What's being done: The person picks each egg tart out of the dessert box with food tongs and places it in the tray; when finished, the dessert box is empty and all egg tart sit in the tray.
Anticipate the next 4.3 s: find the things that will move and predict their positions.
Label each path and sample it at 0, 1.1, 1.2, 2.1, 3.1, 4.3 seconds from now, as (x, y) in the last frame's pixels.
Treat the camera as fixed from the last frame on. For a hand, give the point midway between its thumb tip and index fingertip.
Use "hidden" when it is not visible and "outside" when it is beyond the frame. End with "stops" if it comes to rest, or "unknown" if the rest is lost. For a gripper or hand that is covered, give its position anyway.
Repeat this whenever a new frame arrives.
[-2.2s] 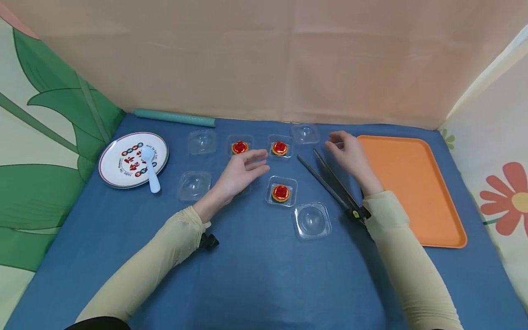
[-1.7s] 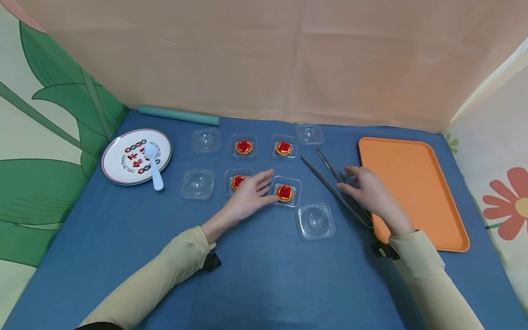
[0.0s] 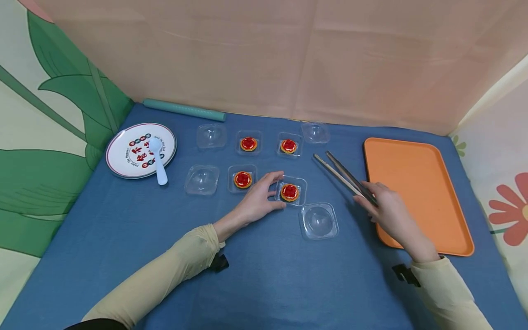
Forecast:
metal food tongs: (348, 181) (334, 205) (334, 205) (325, 204) stops
right hand: (353, 191) (347, 217) (346, 217) (336, 214) (332, 212) (333, 210)

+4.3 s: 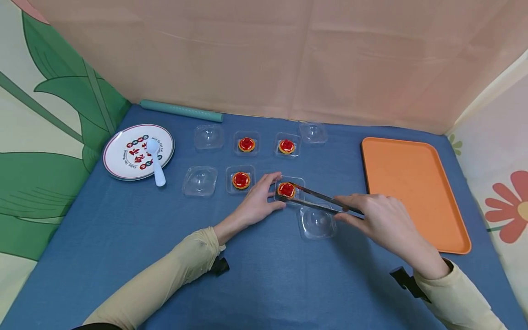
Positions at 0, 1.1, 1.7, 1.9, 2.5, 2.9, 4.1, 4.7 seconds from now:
metal food tongs: (323, 202) (333, 203) (340, 202) (346, 201) (363, 201) (374, 201) (415, 204) (421, 204)
egg tart with red topping: (286, 191) (294, 189) (299, 186) (303, 184) (320, 180) (332, 178) (379, 177) (387, 178)
right hand: (332, 209) (342, 210) (348, 211) (353, 211) (370, 212) (382, 212) (422, 214) (429, 216)

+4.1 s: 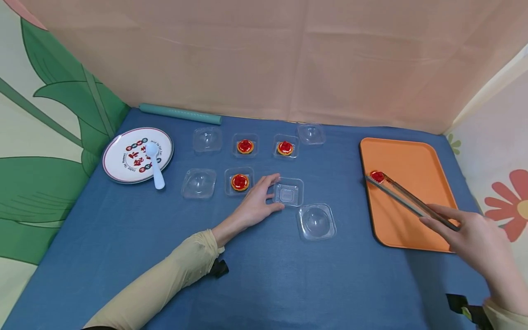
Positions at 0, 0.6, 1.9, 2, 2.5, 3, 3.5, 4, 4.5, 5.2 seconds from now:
metal food tongs: (414, 204) (420, 204) (424, 202) (421, 201) (386, 198) (347, 192) (289, 190) (273, 192) (270, 189) (268, 188)
left hand: (279, 190) (279, 190) (278, 188) (277, 187) (264, 177) (238, 173) (231, 179) stops
right hand: (421, 214) (428, 215) (433, 214) (429, 212) (395, 210) (357, 203) (302, 199) (283, 199) (279, 198) (274, 196)

